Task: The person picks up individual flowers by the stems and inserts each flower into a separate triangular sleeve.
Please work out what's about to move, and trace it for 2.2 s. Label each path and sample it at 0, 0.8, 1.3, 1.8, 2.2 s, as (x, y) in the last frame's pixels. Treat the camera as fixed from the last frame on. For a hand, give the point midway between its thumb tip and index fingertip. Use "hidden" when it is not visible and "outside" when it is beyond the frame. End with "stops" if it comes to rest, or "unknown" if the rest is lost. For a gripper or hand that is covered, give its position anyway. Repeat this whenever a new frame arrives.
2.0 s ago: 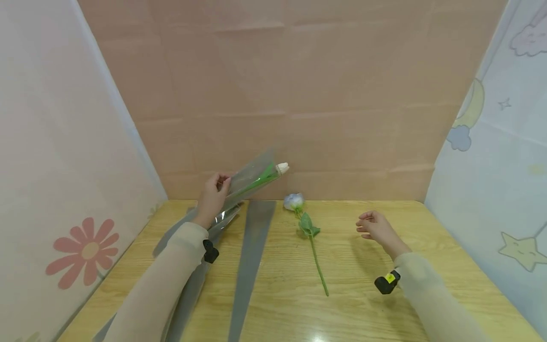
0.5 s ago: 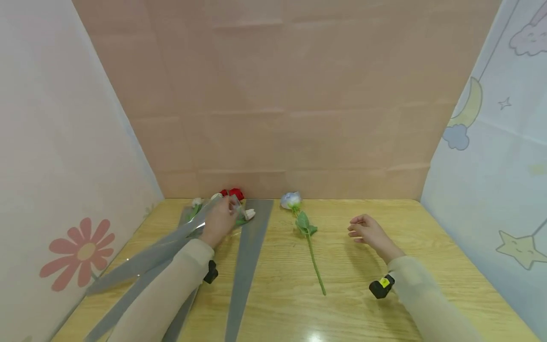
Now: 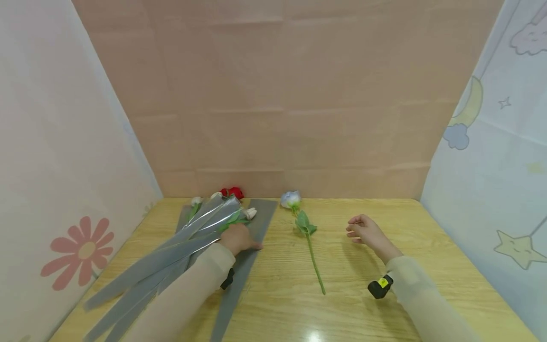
translucent triangular sleeve: (249, 251) (244, 241) (282, 220) (283, 230) hidden
left hand: (255, 244) (264, 218) (279, 223) (286, 226) unknown
right hand: (355, 226) (350, 224) (337, 203) (338, 215) unknown

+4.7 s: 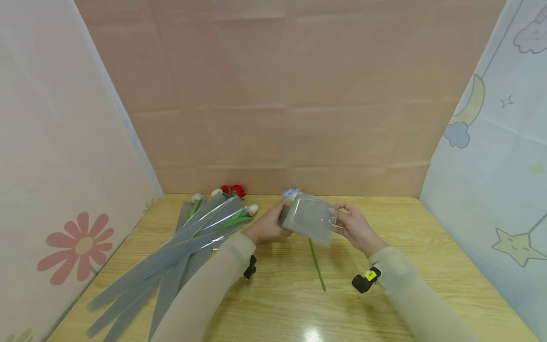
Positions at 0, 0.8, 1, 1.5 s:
left hand: (298, 222) (287, 216) (287, 222) unknown

